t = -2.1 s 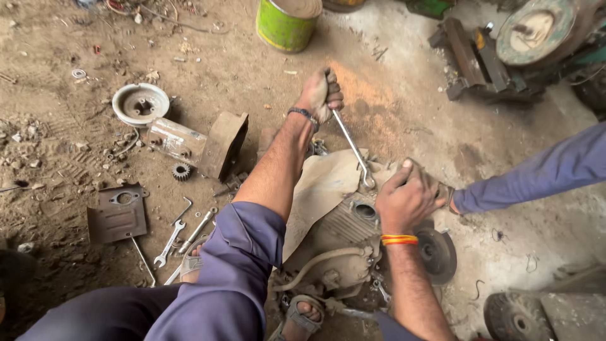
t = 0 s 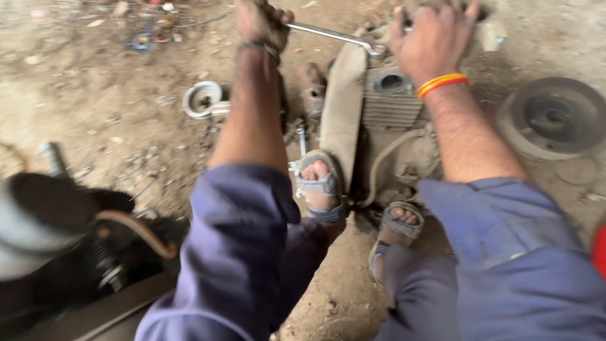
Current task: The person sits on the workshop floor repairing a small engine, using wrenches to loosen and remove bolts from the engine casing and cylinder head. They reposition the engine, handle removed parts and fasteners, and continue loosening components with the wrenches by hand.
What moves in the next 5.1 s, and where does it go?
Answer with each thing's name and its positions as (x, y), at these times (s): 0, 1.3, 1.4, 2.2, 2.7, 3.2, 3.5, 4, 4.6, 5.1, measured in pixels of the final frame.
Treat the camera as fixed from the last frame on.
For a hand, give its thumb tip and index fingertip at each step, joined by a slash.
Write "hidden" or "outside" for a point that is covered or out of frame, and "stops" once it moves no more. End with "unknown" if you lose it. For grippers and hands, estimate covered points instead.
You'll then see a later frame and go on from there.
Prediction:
long silver ring wrench: (317, 30) (334, 19) (338, 23) (341, 41) (325, 130) (306, 37) (344, 11) (330, 42) (391, 104) (401, 125)
left hand: outside/(248, 12) (364, 39)/(347, 40) (367, 44)/(348, 39) (341, 43)/(316, 33) (370, 128)/(347, 106) (369, 37)/(347, 44) (375, 50)/(353, 44) (334, 51)/(314, 47) (431, 160)/(401, 165) (397, 94)/(382, 115)
right hand: (405, 21)/(418, 27) (419, 18)/(419, 5) (418, 20)/(419, 9) (328, 122)/(332, 110) (337, 122)/(339, 120) (328, 120)/(334, 115) (328, 122)/(336, 119) stops

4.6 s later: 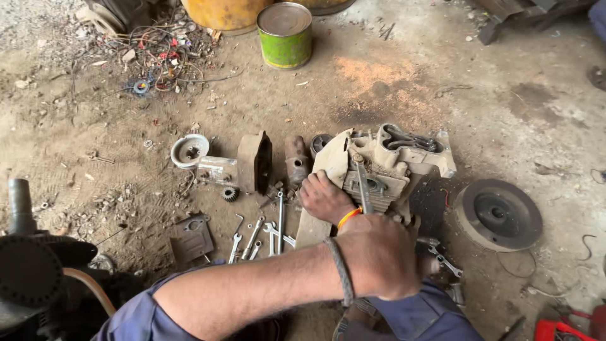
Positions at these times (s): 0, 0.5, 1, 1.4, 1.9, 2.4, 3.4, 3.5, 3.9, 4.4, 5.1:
long silver ring wrench: (365, 201) (373, 215) (299, 143) (342, 131) (338, 131) (350, 123) (425, 179) (429, 179) (393, 140) (313, 128) (326, 118)
left hand: (396, 258)/(371, 256) (371, 188)/(357, 203) (340, 143)/(326, 152) (357, 147)/(336, 144) (358, 144)/(339, 128) (350, 122)/(330, 103) (411, 164)/(422, 175) (410, 161)/(421, 170) (405, 131)/(400, 119) (354, 145)/(325, 146) (358, 142)/(340, 129)

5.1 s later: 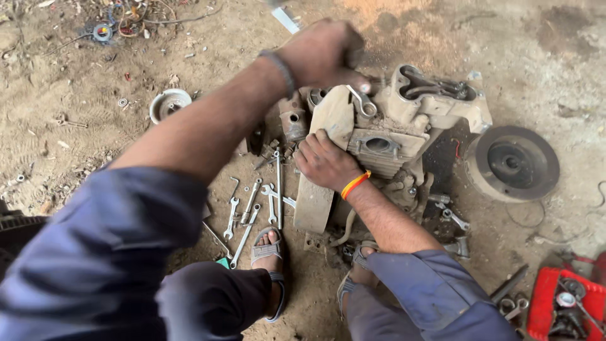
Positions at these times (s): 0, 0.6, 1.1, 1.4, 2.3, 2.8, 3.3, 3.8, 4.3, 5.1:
long silver ring wrench: (324, 59) (281, 106) (449, 132) (444, 133) (461, 120) (483, 88) (498, 103) (495, 100) (519, 97) (517, 100)
small cylinder head nut: (368, 109) (368, 109) (368, 109) hidden hidden hidden hidden hidden hidden (390, 100)
left hand: (364, 89)/(342, 73) (355, 110)/(332, 114) (405, 140)/(408, 143) (364, 108)/(378, 96) (379, 120)/(377, 98) (384, 112)/(378, 95) (385, 109)/(380, 92) (386, 108)/(380, 91) (399, 113)/(379, 101) (400, 114)/(379, 94)
right hand: (303, 157)/(311, 158) (302, 155)/(311, 152) (307, 164)/(308, 153) (307, 171)/(311, 165) (443, 90)/(472, 114) (489, 59)/(483, 102) (492, 60)/(497, 101) (493, 69)/(500, 102) (532, 57)/(522, 103) (524, 65)/(518, 100)

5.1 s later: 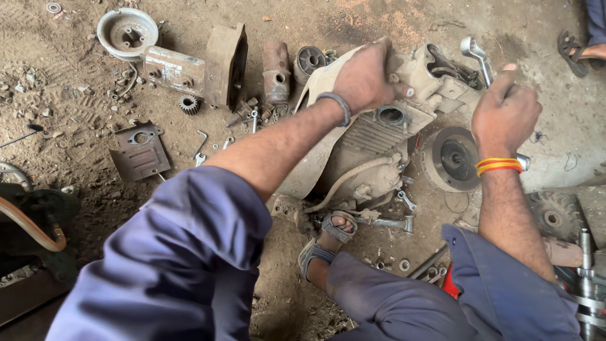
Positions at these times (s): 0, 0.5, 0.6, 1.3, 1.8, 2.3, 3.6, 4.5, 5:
left hand: (401, 94)/(386, 70) (398, 90)/(389, 77) (398, 91)/(384, 71) (390, 88)/(384, 75) (383, 86)/(390, 76) (408, 84)/(396, 54) (397, 83)/(407, 67) (404, 64)/(392, 52) (381, 93)/(383, 82)

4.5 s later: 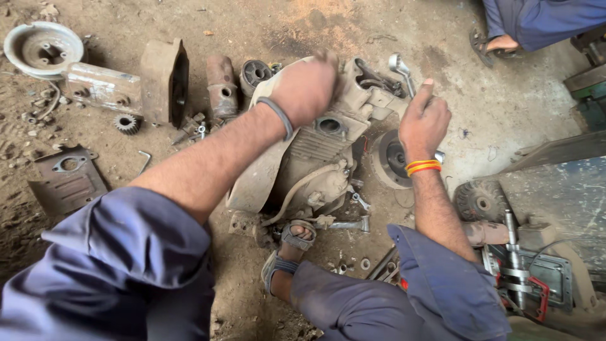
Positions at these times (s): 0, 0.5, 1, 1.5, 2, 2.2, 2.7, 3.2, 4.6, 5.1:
long silver ring wrench: (418, 108) (417, 108) (417, 110) (448, 125) (396, 109) (386, 92) (319, 85) (337, 114) (325, 133) (346, 135)
left hand: (339, 76)/(328, 65) (321, 104)/(323, 93) (335, 93)/(336, 85) (332, 79)/(334, 69) (275, 90)/(269, 82) (369, 101)/(352, 109) (332, 78)/(312, 76) (335, 124)/(330, 124) (289, 59)/(299, 92) (332, 148)/(339, 159)
right hand: (425, 84)/(418, 108) (426, 82)/(418, 108) (422, 85)/(422, 102) (450, 99)/(448, 125) (408, 99)/(397, 96) (403, 89)/(414, 78) (395, 128)/(396, 97) (369, 139)/(370, 93) (344, 129)/(369, 98) (355, 141)/(353, 120)

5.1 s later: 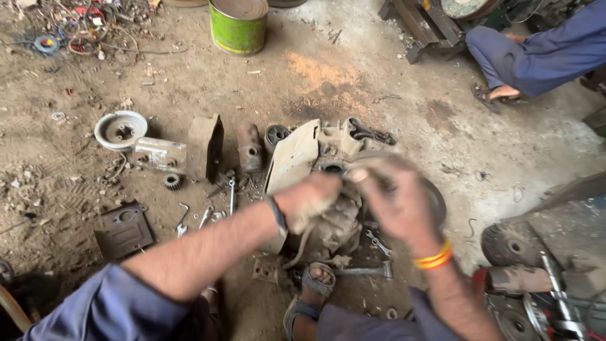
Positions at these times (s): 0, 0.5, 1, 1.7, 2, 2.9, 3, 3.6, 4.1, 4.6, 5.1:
long silver ring wrench: (348, 178) (343, 179) (408, 198) (432, 179) (440, 178) (393, 220) (372, 214) (355, 205) (366, 209) (431, 207) (483, 175)
left hand: (340, 191)/(347, 200) (304, 140)/(284, 134) (309, 151)/(302, 141) (328, 155)/(314, 139) (330, 157)/(316, 140) (327, 157)/(313, 138) (326, 156)/(311, 137) (317, 156)/(303, 141) stops
right hand: (352, 181)/(350, 165) (296, 196)/(308, 207) (439, 227)/(436, 238) (416, 160)/(430, 174) (421, 166)/(440, 184) (402, 192)/(391, 193) (380, 192)/(371, 192) (363, 177)/(357, 178) (369, 175)/(365, 175) (435, 190)/(432, 189) (480, 175)/(460, 177)

